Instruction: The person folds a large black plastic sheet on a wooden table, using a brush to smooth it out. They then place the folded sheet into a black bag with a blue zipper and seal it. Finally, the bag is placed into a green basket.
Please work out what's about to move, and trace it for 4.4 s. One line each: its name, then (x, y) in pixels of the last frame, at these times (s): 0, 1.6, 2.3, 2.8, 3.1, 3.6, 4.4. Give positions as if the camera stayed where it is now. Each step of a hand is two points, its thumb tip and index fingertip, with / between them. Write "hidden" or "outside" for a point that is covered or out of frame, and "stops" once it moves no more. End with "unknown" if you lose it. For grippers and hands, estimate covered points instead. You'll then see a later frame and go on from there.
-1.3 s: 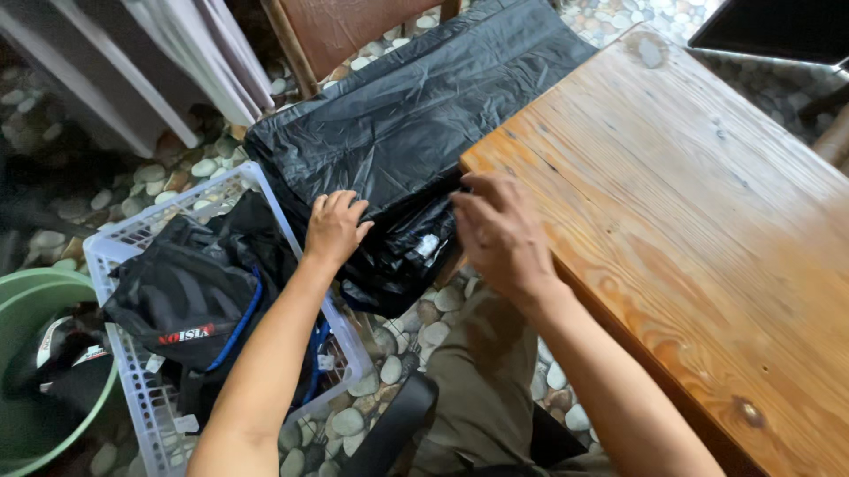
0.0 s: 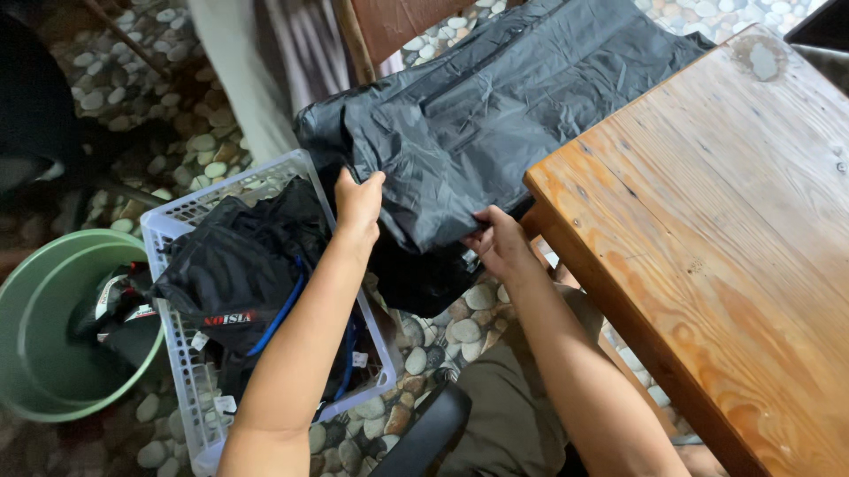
black plastic sheet: (511, 113) (828, 316) outside outside stops
left hand: (380, 172)/(364, 162) (331, 92)/(312, 62) (799, 162)/(796, 68) (810, 201)/(802, 158) (836, 201)/(828, 146) (799, 236)/(808, 192) (802, 192)/(800, 148)
right hand: (470, 210)/(473, 208) outside outside outside outside outside outside

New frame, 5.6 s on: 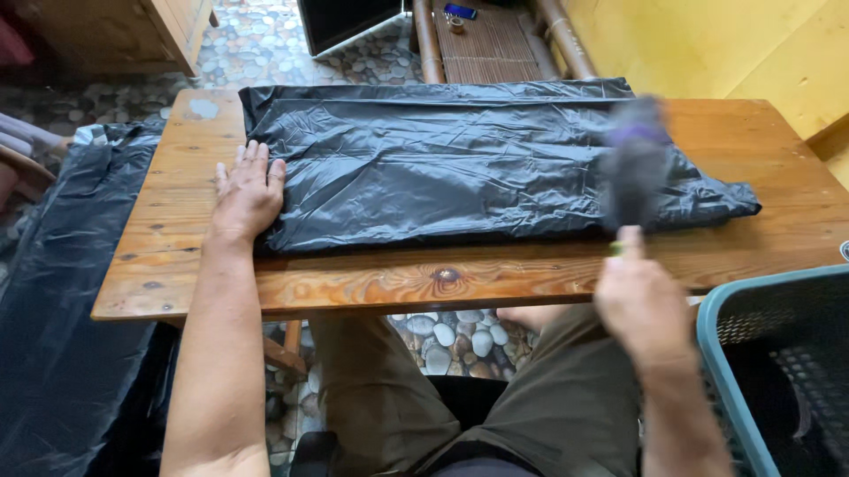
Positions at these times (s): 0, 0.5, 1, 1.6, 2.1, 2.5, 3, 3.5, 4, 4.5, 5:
black plastic sheet: (471, 166) (471, 166) (471, 166) (475, 163) (476, 153) (480, 174) (464, 37) (504, 186) (504, 192) stops
feather duster with green handle: (633, 183) (516, 170) (761, 147) (725, 89) (725, 89) (725, 89) (725, 89) (725, 89) (755, 115) (335, 248) (680, 206)
left hand: (284, 161)/(266, 147) (283, 169)/(267, 150) (279, 171)/(262, 151) (285, 127)/(250, 145) (279, 110)/(277, 114) (273, 135)/(273, 128) (172, 29)/(166, 6) (220, 234)/(286, 211) (317, 273)/(315, 219) (300, 258)/(273, 202) (317, 258)/(286, 206)
right hand: (601, 276)/(612, 237) (544, 265)/(557, 209) (781, 203)/(805, 192) (663, 129)/(697, 124) (652, 128)/(652, 123) (656, 150)/(654, 147) (747, 117)/(727, 107) (759, 212)/(793, 183) (760, 173)/(750, 202) (405, 355)/(391, 298) (643, 278)/(665, 248)

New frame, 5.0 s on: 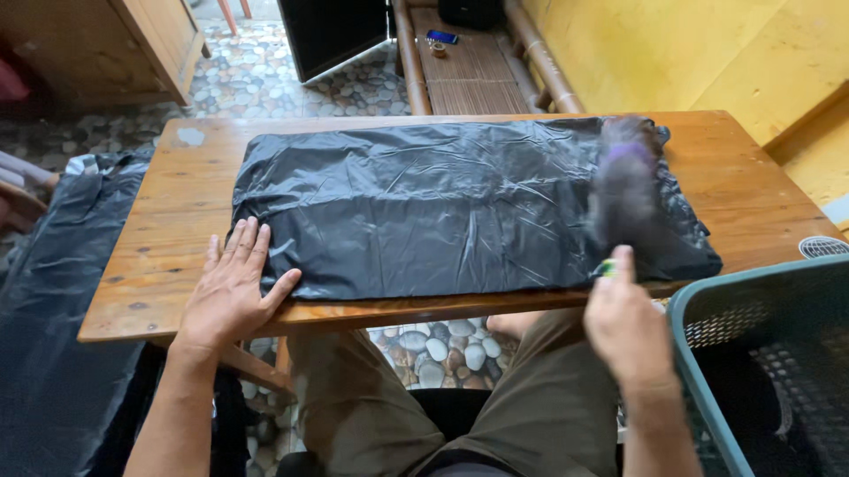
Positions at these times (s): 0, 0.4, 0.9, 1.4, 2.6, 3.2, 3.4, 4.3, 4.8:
black plastic sheet: (464, 208) (464, 208) (464, 208) (464, 208) (464, 208) (463, 192) (457, 190) (453, 133) (437, 142)
feather duster with green handle: (626, 212) (488, 227) (328, 286) (629, 205) (729, 159) (720, 148) stops
left hand: (296, 275)/(266, 226) (296, 275)/(266, 228) (278, 270)/(249, 217) (294, 274)/(257, 223) (260, 247)/(235, 220) (270, 188)/(231, 216) (271, 182)/(254, 201) (247, 120)/(248, 103) (153, 167)/(201, 153)
right hand: (605, 282)/(625, 253) (543, 304)/(535, 262) (412, 379)/(395, 325) (607, 283)/(624, 256) (755, 224)/(779, 208) (624, 149)/(640, 168) (615, 152)/(623, 165) (659, 111)/(677, 63) unknown

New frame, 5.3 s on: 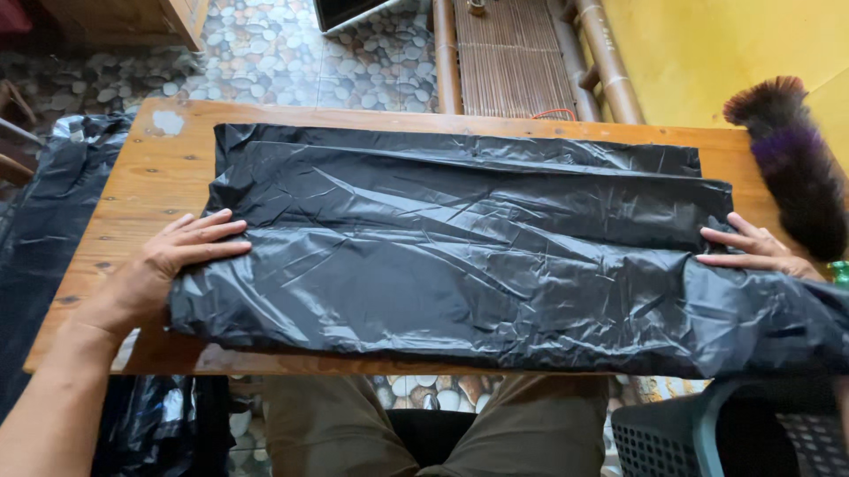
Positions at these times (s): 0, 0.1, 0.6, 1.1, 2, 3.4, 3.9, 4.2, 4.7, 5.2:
black plastic sheet: (478, 248) (479, 248) (477, 188) (465, 199) stops
left hand: (210, 266)/(250, 249) (213, 272)/(244, 246) (248, 179)/(222, 209) (362, 154)/(342, 110) (293, 178)/(270, 145) (294, 181)/(271, 148) (284, 175)/(262, 144) stops

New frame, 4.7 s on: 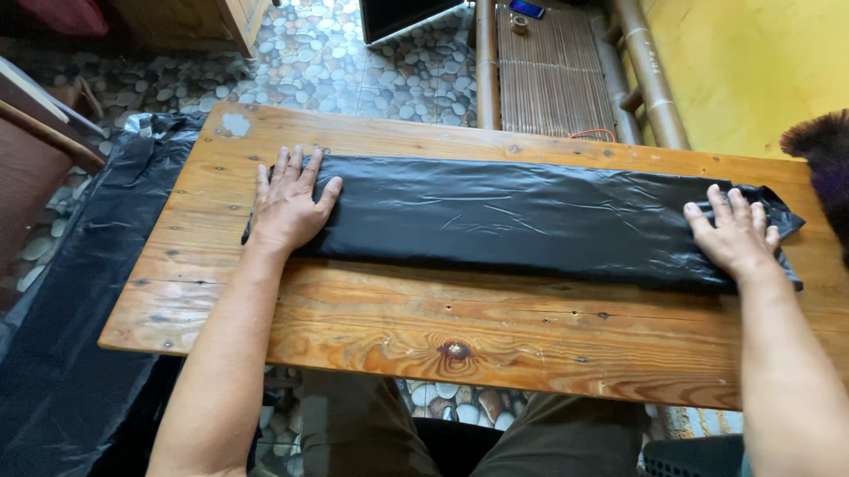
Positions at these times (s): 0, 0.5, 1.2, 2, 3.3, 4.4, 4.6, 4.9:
left hand: (339, 181)/(319, 152) (339, 179)/(319, 155) (353, 176)/(326, 144) (337, 180)/(320, 155) (289, 181)/(247, 165) (314, 185)/(276, 184) (322, 183)/(286, 174) (307, 184)/(270, 184)
right hand: (690, 204)/(713, 189) (513, 170)/(520, 152) (368, 210)/(379, 176) (370, 209)/(380, 176) (334, 198)/(338, 171) (329, 190)/(343, 167) (328, 194)/(343, 168) (329, 188)/(342, 158)

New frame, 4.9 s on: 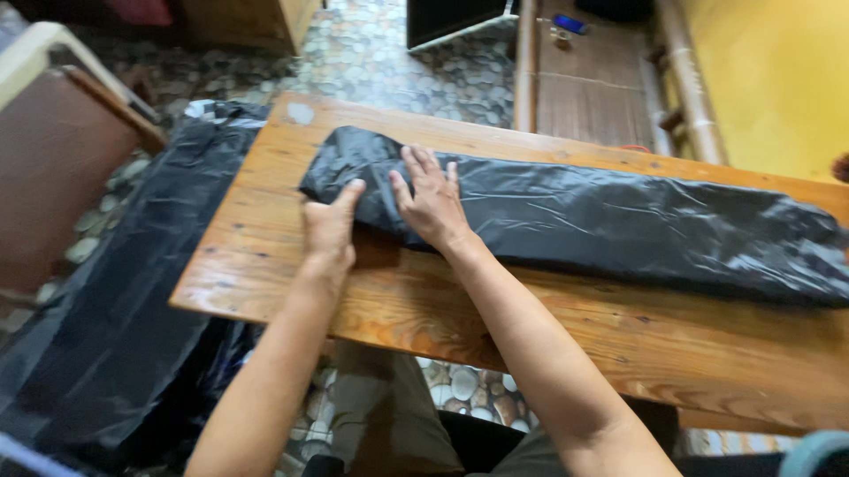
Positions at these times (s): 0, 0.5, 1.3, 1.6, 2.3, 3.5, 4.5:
black plastic sheet: (564, 219) (594, 220) (603, 222) stops
feather duster with green handle: (842, 167) (842, 167) outside outside (678, 262) (471, 276) (510, 270)
left hand: (370, 173)/(333, 171) (413, 190)/(394, 165) (393, 176)/(378, 154) (377, 167)/(369, 153) (384, 178)/(363, 158) (361, 167)/(346, 147) (375, 179)/(353, 160)
right hand: (392, 178)/(404, 151) (543, 198)/(551, 172) outside (839, 284)/outside (675, 355)/(673, 318) (478, 384)/(475, 328) (512, 372)/(510, 320)

